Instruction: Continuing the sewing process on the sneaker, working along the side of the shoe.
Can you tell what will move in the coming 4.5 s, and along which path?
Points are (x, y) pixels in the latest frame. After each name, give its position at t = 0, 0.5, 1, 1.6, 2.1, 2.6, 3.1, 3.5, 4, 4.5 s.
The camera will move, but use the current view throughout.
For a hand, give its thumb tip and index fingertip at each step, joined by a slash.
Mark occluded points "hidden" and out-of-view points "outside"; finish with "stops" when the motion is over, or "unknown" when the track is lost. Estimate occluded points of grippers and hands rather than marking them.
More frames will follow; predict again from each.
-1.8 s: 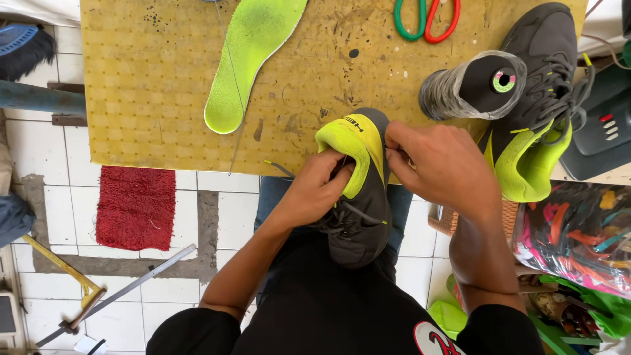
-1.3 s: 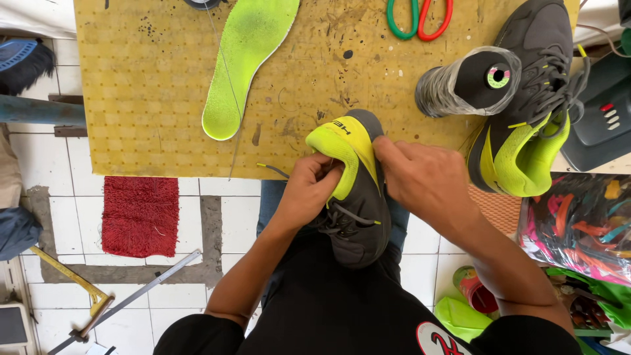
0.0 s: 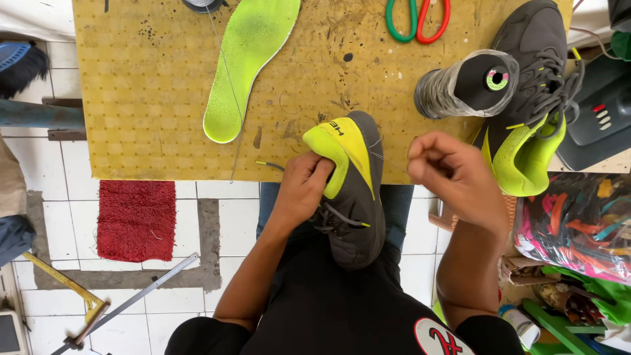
wooden-handled stitching awl: hidden hidden (439, 220) (389, 166) (387, 172) (386, 177) (383, 176) (445, 148) (403, 166) (406, 174)
strand of grey sewing thread: (377, 150) (375, 146) (372, 152) (375, 200) (371, 208) (373, 204) (373, 205) (378, 205) (371, 198) (371, 198)
left hand: (325, 160)/(333, 182) (322, 159)/(331, 183) (325, 165)/(311, 183) (320, 161)/(312, 191) (276, 156)/(298, 173) (336, 168)/(351, 150) (341, 168)/(357, 162) (332, 165)/(354, 163) (364, 173)/(343, 182) (364, 174)/(351, 177)
right hand: (412, 171)/(412, 165) (385, 152)/(389, 157) (447, 190)/(454, 214) (349, 186)/(375, 129) (351, 184)/(385, 197) (353, 184)/(385, 170) (353, 182)/(383, 174) (428, 144)/(439, 142) (398, 162)/(385, 145) (386, 169)/(374, 162)

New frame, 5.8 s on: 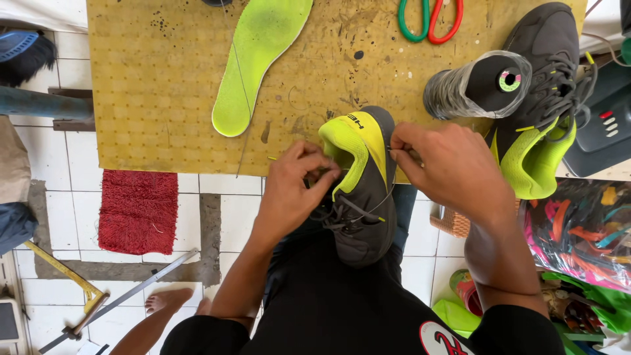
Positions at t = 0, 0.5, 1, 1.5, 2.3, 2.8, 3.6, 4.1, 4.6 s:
wooden-handled stitching awl: (400, 152) (395, 153) (392, 152) (402, 153) (407, 156) (445, 176) (513, 213) (399, 172) hidden
strand of grey sewing thread: (383, 198) (384, 202) (383, 200) (389, 154) (395, 167) (395, 155) (387, 152) (385, 149) (377, 153)
left hand: (336, 176)/(336, 171) (348, 163)/(364, 158) (345, 166)/(353, 186) (346, 162)/(362, 170) (346, 160)/(359, 170) (345, 158)/(346, 170) (335, 158)/(337, 182) (329, 151)/(324, 183) (319, 157)/(330, 169)
right hand: (401, 155)/(405, 163) (401, 156)/(407, 166) (396, 162)/(404, 167) (411, 157)/(416, 158) (419, 157)/(407, 168) (442, 175)/(428, 151) (513, 175)/(487, 195) (363, 179)/(391, 148) (362, 180)/(368, 161)

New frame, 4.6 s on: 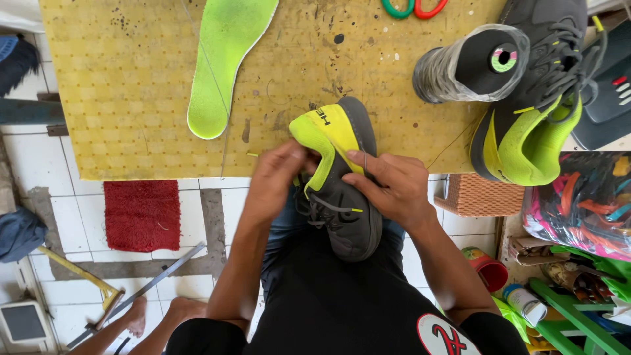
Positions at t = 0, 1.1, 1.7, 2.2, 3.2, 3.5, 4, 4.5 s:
wooden-handled stitching awl: hidden hidden hidden (394, 167) (399, 170) (401, 171) (397, 162) (388, 147)
strand of grey sewing thread: (361, 148) (368, 154) (374, 148) (362, 144) stops
left hand: (300, 156)/(313, 168) (332, 159)/(350, 161) (266, 143)/(281, 157) (357, 177)/(334, 176) (357, 172)/(345, 173) (359, 171)/(346, 174) (353, 172)/(345, 171) (353, 171)/(342, 169)
right hand: (347, 178)/(351, 157) (345, 180)/(379, 173) (415, 151)/(399, 134) (368, 171)/(374, 153) (383, 164)/(368, 155) (384, 163)/(368, 155) (382, 161)/(367, 159) (373, 155)/(371, 156)

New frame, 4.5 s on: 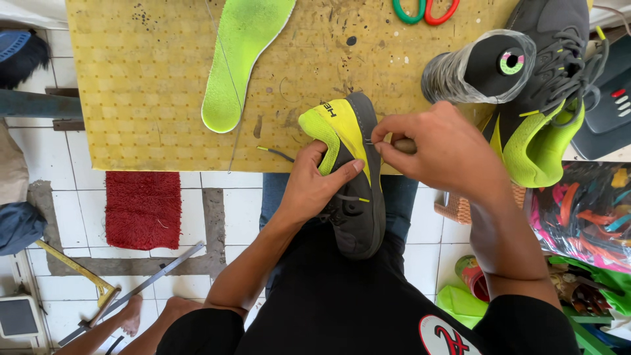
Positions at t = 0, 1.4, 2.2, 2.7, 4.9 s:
wooden-handled stitching awl: (398, 145) (380, 146) (388, 147) (392, 148) hidden
strand of grey sewing thread: (369, 141) (376, 143) (379, 144) stops
left hand: (363, 167)/(352, 165) (329, 151)/(336, 157) (338, 163)/(350, 174) (337, 156)/(350, 155) (335, 158)/(316, 174)
right hand: (384, 152)/(381, 153) (388, 149)/(399, 159) (388, 155)/(393, 162) (393, 154)/(403, 153) outside/(608, 264)

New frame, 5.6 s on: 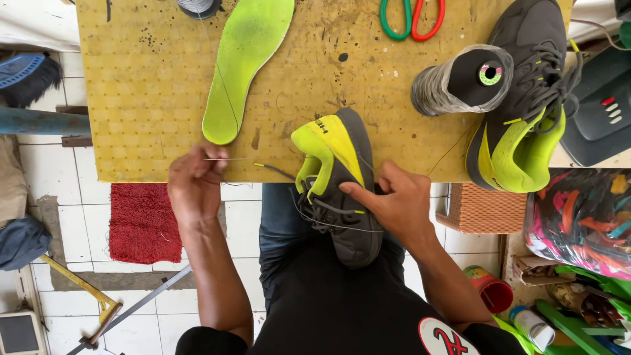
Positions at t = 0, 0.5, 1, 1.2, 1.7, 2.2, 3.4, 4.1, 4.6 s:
grey and neon yellow sneaker: (344, 186) (347, 186) (344, 184) (345, 184) (347, 185) (345, 185) (341, 185) (338, 190) (319, 190)
wooden-handled stitching awl: hidden hidden hidden hidden (395, 176) (390, 189) (385, 206) (380, 212) (367, 209)
strand of grey sewing thread: (340, 225) (353, 229) (352, 227) (352, 227) (365, 230) (336, 205) stops
left hand: (196, 158)/(206, 180) (331, 163)/(350, 159) (333, 171)/(349, 156) (329, 173)/(345, 161) (304, 156)/(314, 177) (265, 170)/(233, 148) (359, 200)/(339, 194) (361, 198)/(343, 192) (343, 212)/(332, 185)
right hand: (345, 190)/(389, 198) (349, 188)/(380, 161) (342, 181)/(384, 187) (343, 181)/(381, 180) (369, 175)/(377, 175) (378, 207)/(388, 174) (362, 209)/(365, 170) (366, 213)/(363, 179) (351, 206)/(344, 179)

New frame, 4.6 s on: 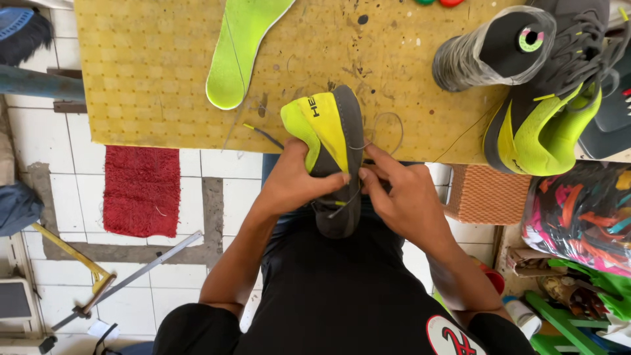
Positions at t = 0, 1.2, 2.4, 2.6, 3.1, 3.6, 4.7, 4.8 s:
wooden-handled stitching awl: (382, 181) (395, 169) (386, 169) (376, 160) (394, 150) (378, 148) (366, 123) (364, 121)
strand of grey sewing thread: (347, 202) (347, 202) (347, 202) (347, 202) (347, 202) (347, 202) (365, 160) (366, 160)
left hand: (356, 183)/(344, 155) (347, 156)/(340, 154) (356, 150)/(337, 163) (352, 152)/(337, 163) (345, 148)/(337, 160) (348, 146)/(341, 158) (316, 139)/(319, 141) (319, 129)/(329, 140)
right hand: (364, 177)/(359, 148) (374, 162)/(364, 152) (376, 157)/(366, 153) (373, 153)/(360, 155) (372, 151)/(359, 153) (361, 146)/(370, 154) (371, 125)/(366, 127) (366, 126)/(365, 124)

